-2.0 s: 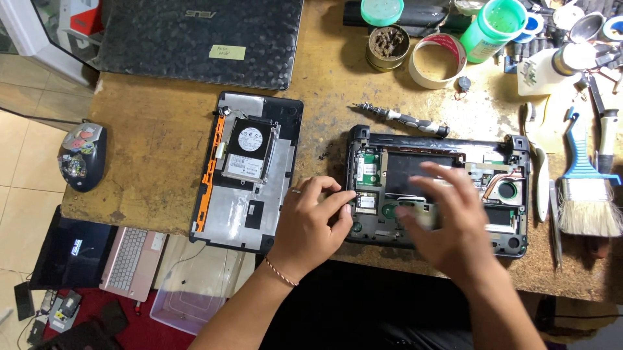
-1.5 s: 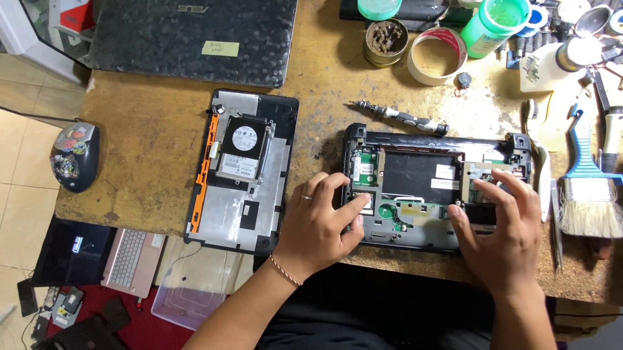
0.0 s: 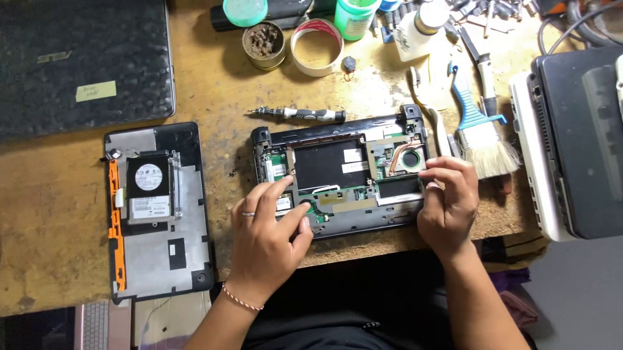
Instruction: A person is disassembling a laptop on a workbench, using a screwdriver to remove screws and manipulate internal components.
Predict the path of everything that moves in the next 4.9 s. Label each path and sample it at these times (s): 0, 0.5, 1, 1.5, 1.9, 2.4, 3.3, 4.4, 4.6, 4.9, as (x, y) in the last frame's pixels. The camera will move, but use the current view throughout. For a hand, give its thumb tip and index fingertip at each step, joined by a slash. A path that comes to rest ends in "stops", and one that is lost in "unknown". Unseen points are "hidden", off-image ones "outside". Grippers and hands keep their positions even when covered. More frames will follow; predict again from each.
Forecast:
grey and black precision screwdriver: (300, 114) (300, 114) (300, 114) (300, 114) (297, 109) (374, 148) (375, 236) (373, 240) (373, 239) (359, 216)
left hand: (303, 218)/(307, 208) (308, 211)/(303, 215) (308, 214)/(305, 208) (304, 211)/(301, 213) (231, 203)/(219, 207) (229, 177)/(226, 177) (288, 250)/(273, 247) (294, 254)/(285, 246) (290, 254)/(287, 245) (270, 246)/(271, 232)
right hand: (435, 180)/(422, 177) (433, 175)/(435, 166) (469, 159)/(469, 150) (370, 142)/(370, 123) (307, 118)/(309, 107) (376, 160)/(389, 147) (392, 242)/(408, 237) (388, 245)/(403, 240) (389, 245)/(404, 240) (367, 220)/(384, 216)

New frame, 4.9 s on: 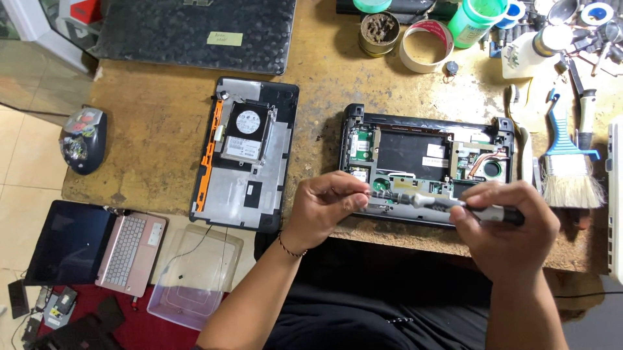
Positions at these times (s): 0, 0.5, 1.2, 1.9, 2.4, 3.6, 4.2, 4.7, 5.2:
grey and black precision screwdriver: (444, 204) (406, 207) (378, 210) hidden hidden hidden hidden hidden hidden
left hand: (364, 203)/(367, 192) (334, 223)/(338, 210) (337, 223)/(339, 203) (375, 228)/(353, 147) (357, 210)/(333, 136) (310, 151)/(313, 139) (317, 141)/(318, 137) (315, 135)/(315, 140) (317, 158)/(313, 164)
right hand: (455, 207)/(478, 206) (391, 212)/(408, 205) (365, 219)/(392, 214) (336, 205)/(355, 171) (346, 202)/(348, 173) (356, 204)/(363, 185) (343, 201)/(376, 194) (349, 210)/(365, 182) (345, 210)/(361, 178)

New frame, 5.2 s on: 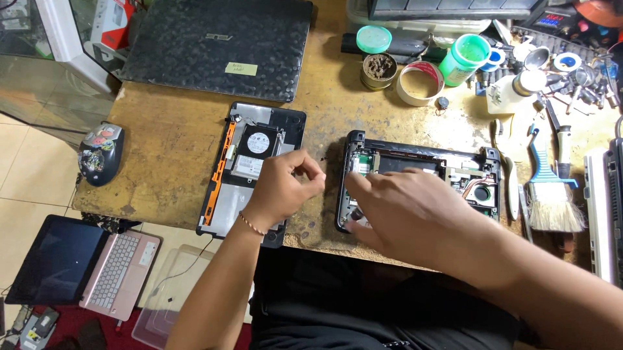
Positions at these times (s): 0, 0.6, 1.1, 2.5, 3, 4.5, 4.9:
grey and black precision screwdriver: hidden (396, 226) (456, 228) (481, 237) (463, 236) (415, 232) (420, 225)
left hand: (323, 177)/(319, 182) (338, 202)/(331, 192) (374, 220)/(364, 208) (393, 228)/(391, 219) (383, 235)/(383, 229) (316, 162)/(319, 154) (324, 162)/(321, 162)
right hand: (349, 224)/(364, 195) (377, 236)/(388, 222) (460, 231)/(488, 228) (478, 246)/(509, 237) (448, 244)/(468, 236) (409, 239)/(435, 229) (412, 244)/(436, 222)

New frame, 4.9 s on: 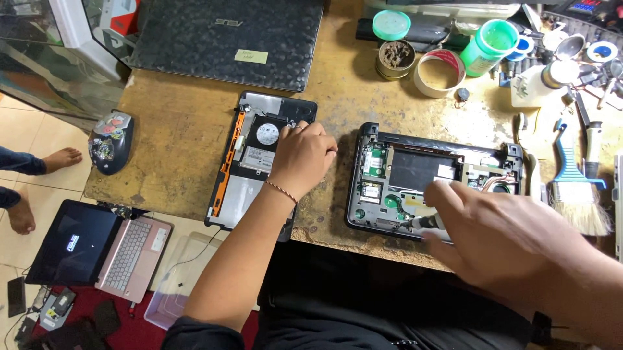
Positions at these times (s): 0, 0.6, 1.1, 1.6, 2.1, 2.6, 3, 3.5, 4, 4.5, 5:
grey and black precision screwdriver: (434, 223) (431, 225) (428, 226) (438, 224) (440, 227) (435, 222) (467, 226) (511, 231) (534, 262) (535, 266) (553, 255)
left hand: (335, 154)/(332, 154) (393, 239)/(393, 232) (337, 167)/(347, 153) (325, 151)/(329, 145) (380, 232)/(381, 228) (358, 214)/(353, 211) (358, 213)/(358, 210) (384, 221)/(388, 217) (439, 241)/(439, 233) (440, 258)/(446, 246) (451, 259)/(465, 248)
right hand: (425, 242)/(452, 220) (422, 236)/(462, 224) (415, 232)/(451, 226) (430, 234)/(464, 228) (432, 238)/(467, 228) (427, 233)/(455, 222) (419, 239)/(440, 233) (509, 244)/(531, 235) (530, 270)/(562, 266) (528, 279)/(560, 271) (546, 267)/(575, 264)

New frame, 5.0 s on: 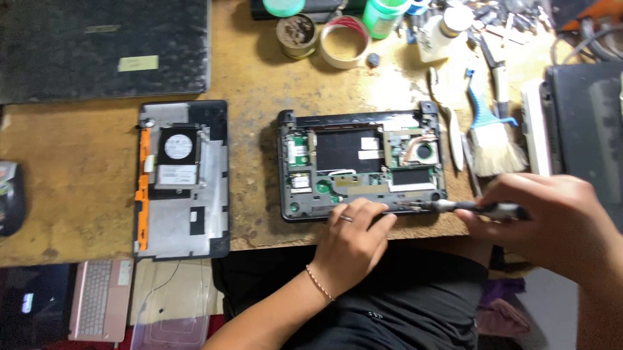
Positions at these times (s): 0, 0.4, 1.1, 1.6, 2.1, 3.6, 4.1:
grey and black precision screwdriver: (465, 207) (460, 203) (436, 196) (421, 201) (438, 195) (451, 197) (489, 206)
left hand: (384, 230)/(392, 217) (388, 227)/(393, 212) (433, 223)/(416, 167) (441, 216)/(425, 148) (432, 218)/(415, 139) (259, 162)/(259, 166) (385, 211)/(381, 207)
right hand: (461, 220)/(484, 211) (451, 213)/(472, 203) (422, 211)/(440, 178) (422, 200)/(451, 185) (434, 212)/(459, 186) (446, 209)/(467, 196) (488, 208)/(519, 206)

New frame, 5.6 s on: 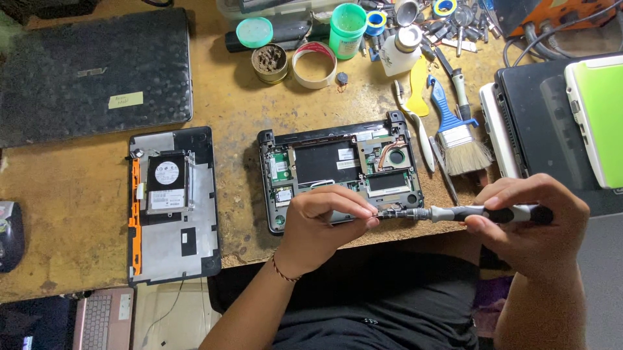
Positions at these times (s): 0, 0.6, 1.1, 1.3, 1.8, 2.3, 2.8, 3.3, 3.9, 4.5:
grey and black precision screwdriver: (463, 213) (486, 207) (486, 202) (486, 203) (478, 201) (462, 193) (445, 202) (456, 194) (434, 194) (442, 198)
left hand: (377, 222)/(371, 219) (389, 220)/(388, 198) (407, 218)/(413, 202) (406, 223)/(413, 202) (409, 222)/(414, 204) (460, 213)/(449, 153) (477, 215)/(471, 137) (461, 206)/(461, 137) (456, 204)/(462, 143) (450, 210)/(462, 154)
right hand: (471, 217)/(495, 206) (487, 211)/(515, 201) (480, 210)/(500, 201) (478, 212)/(495, 202) (468, 220)/(477, 189) (457, 210)/(468, 183) (465, 207)/(455, 194) (448, 225)/(469, 203) (470, 192)/(445, 162) (461, 208)/(460, 158)

